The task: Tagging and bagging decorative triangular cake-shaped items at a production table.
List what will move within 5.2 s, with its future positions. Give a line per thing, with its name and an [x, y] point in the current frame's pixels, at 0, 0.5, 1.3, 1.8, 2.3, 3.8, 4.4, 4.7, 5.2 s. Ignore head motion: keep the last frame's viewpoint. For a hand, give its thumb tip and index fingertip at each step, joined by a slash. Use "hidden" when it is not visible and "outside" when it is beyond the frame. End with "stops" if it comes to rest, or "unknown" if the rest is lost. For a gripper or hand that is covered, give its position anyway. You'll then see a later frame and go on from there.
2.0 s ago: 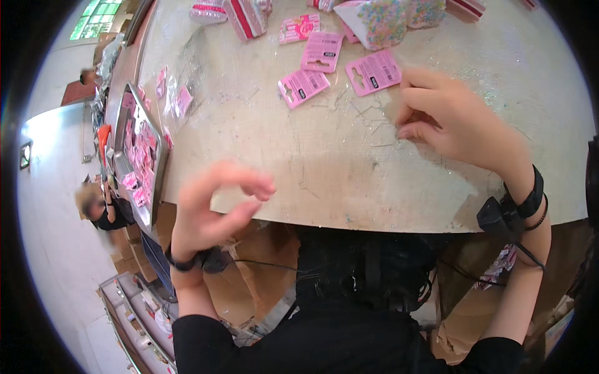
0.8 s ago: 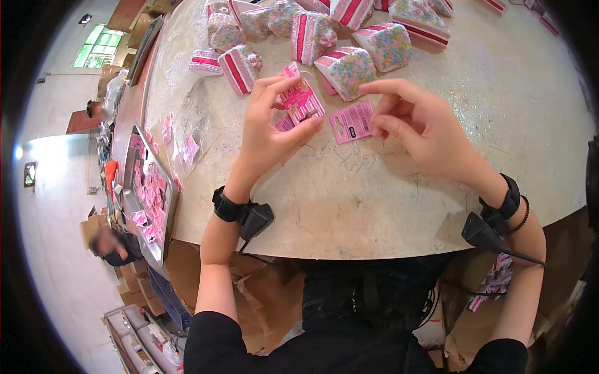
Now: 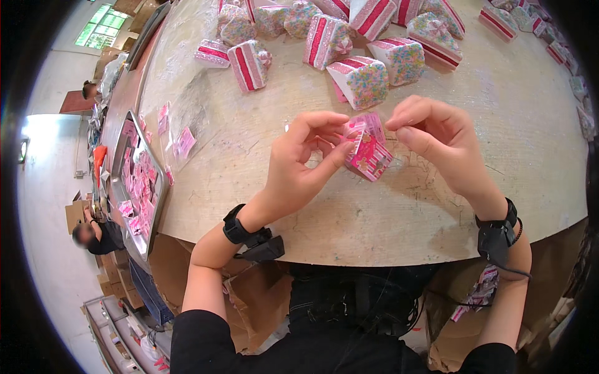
pink paper hang tag: [369, 155] [373, 158] [378, 172] [380, 177] [386, 184] hidden [427, 135] [401, 152] [400, 160]
glittery cake slice ornament: [359, 81] [359, 81] [359, 81] [359, 81] [359, 81] [359, 81] [374, 84] [368, 125] [375, 135]
left hand: [349, 149]/[343, 116] [352, 155]/[346, 120] [358, 163]/[360, 129] [357, 175]/[358, 146] [366, 189]/[364, 173] [354, 151]/[349, 170] [379, 106]/[377, 63] [376, 157]/[353, 125] [374, 165]/[350, 146]
right hand: [399, 136]/[386, 126] [391, 134]/[391, 129] [393, 155]/[395, 151] [389, 162]/[394, 156] [377, 166]/[372, 129] [371, 175]/[376, 164] [433, 98]/[434, 90] [412, 140]/[414, 138] [408, 157]/[405, 150]

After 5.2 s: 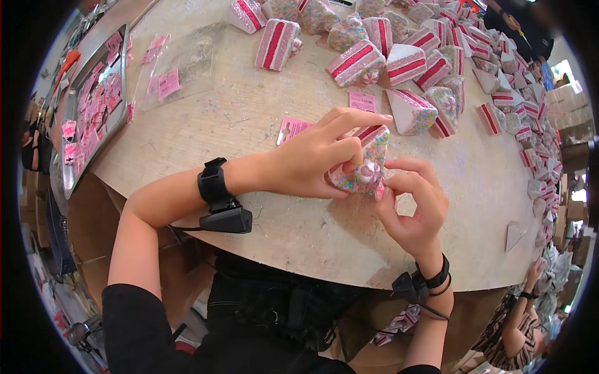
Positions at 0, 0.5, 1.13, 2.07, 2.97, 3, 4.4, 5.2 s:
pink paper hang tag: [379, 191] [374, 193] [373, 188] [371, 207] [375, 206] [376, 203] hidden hidden
glittery cake slice ornament: [362, 161] [362, 157] [365, 149] [369, 155] [360, 163] [362, 157] hidden hidden
pink paper hang tag: hidden hidden hidden hidden hidden hidden [326, 152] [343, 140]
left hand: [350, 186]/[345, 162] [355, 182]/[346, 168] [351, 173]/[388, 150] [349, 168]/[386, 146] [345, 176]/[328, 172] [342, 174]/[324, 169] [343, 134]/[324, 128] [352, 119]/[345, 131]
right hand: [384, 191]/[388, 184] [381, 193]/[384, 188] [379, 196]/[382, 190] [383, 191]/[383, 189] [368, 188]/[379, 155] [371, 187]/[382, 150] [388, 164]/[386, 149] [366, 189]/[369, 182]

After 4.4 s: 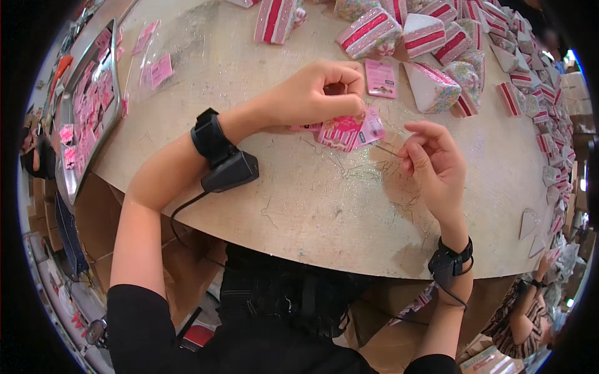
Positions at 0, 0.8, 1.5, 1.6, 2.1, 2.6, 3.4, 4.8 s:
pink paper hang tag: [341, 132] [360, 119] [359, 134] [364, 134] [392, 140] [384, 163] [405, 207] [398, 196]
thin metal needle tool: [387, 151] [378, 146] [399, 156] [396, 154] hidden hidden hidden hidden
left hand: [359, 112]/[338, 106] [370, 96]/[362, 109] [376, 104]/[375, 115] [377, 105]/[382, 114] [376, 124]/[394, 115] [382, 157]/[392, 146] [386, 171]/[388, 162] [385, 165]/[384, 150]
right hand: [409, 146]/[406, 129] [384, 172]/[389, 165] [420, 154]/[422, 148] [420, 151]/[420, 144] [430, 146]/[431, 135] [394, 166]/[400, 164] [397, 175]/[394, 166] [391, 179]/[399, 175]

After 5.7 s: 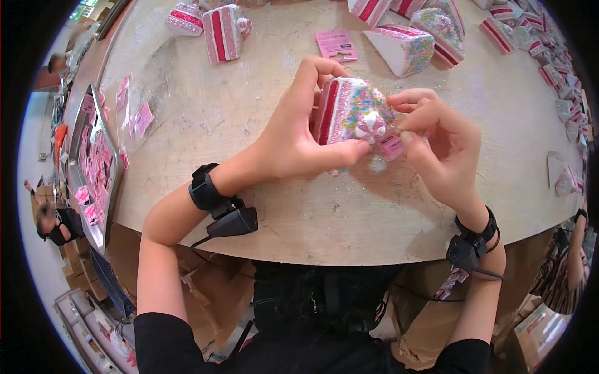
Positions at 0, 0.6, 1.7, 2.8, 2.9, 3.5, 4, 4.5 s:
pink paper hang tag: [392, 146] [390, 148] [387, 168] [102, 199] hidden hidden hidden hidden
glittery cake slice ornament: [352, 112] [354, 112] [358, 117] [76, 206] [111, 225] hidden hidden hidden
left hand: [362, 151]/[345, 80] [360, 148]/[347, 70] [370, 147]/[353, 65] [91, 207]/[55, 204] [107, 222]/[75, 218] [171, 259]/[148, 247] [237, 246]/[223, 229] [256, 254]/[255, 245]
right hand: [403, 139]/[404, 137] [410, 140]/[402, 140] [393, 160]/[397, 141] [357, 97]/[357, 86] [356, 82]/[351, 68] [356, 83]/[351, 69] [385, 88]/[384, 79] [363, 119]/[361, 112]

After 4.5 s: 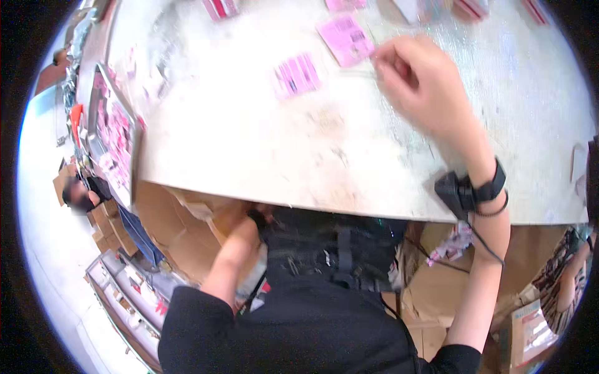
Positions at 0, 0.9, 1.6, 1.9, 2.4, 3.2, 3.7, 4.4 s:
thin metal needle tool: hidden hidden [387, 56] [383, 57] [377, 63] [371, 56] [368, 57] [387, 52]
round cardboard bin: [183, 234] [183, 234] [200, 229] [200, 227] [194, 226] [196, 220] [197, 217] [199, 230]
left hand: [279, 193]/[278, 183] [238, 231]/[221, 228] [234, 222]/[221, 217] [234, 221]/[222, 217] [235, 219]/[222, 217] [231, 215]/[217, 212] [231, 215]/[216, 211] [231, 219]/[221, 219]
right hand: [386, 66]/[384, 59] [434, 24]/[427, 16] [422, 88]/[418, 78] [412, 83]/[416, 64] [406, 84]/[408, 73] [396, 81]/[380, 56] [397, 83]/[387, 58] [421, 78]/[419, 55]

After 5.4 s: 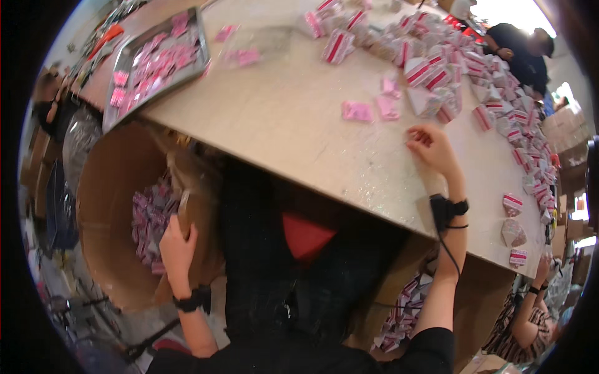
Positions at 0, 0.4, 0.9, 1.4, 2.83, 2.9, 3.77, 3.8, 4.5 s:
left hand: [191, 224]/[180, 220] [193, 212]/[181, 209] [194, 215]/[181, 209] [191, 216]/[177, 208] [192, 217]/[178, 210] [192, 216]/[179, 210] [194, 218]/[180, 213] [194, 218]/[180, 213] [199, 225]/[188, 227]
right hand: [408, 143]/[411, 132] [414, 130]/[414, 120] [412, 132]/[413, 122] [410, 132]/[412, 117] [407, 138]/[415, 134] [406, 137]/[414, 135] [396, 127]/[386, 115] [397, 127]/[386, 115] [407, 126]/[391, 110]

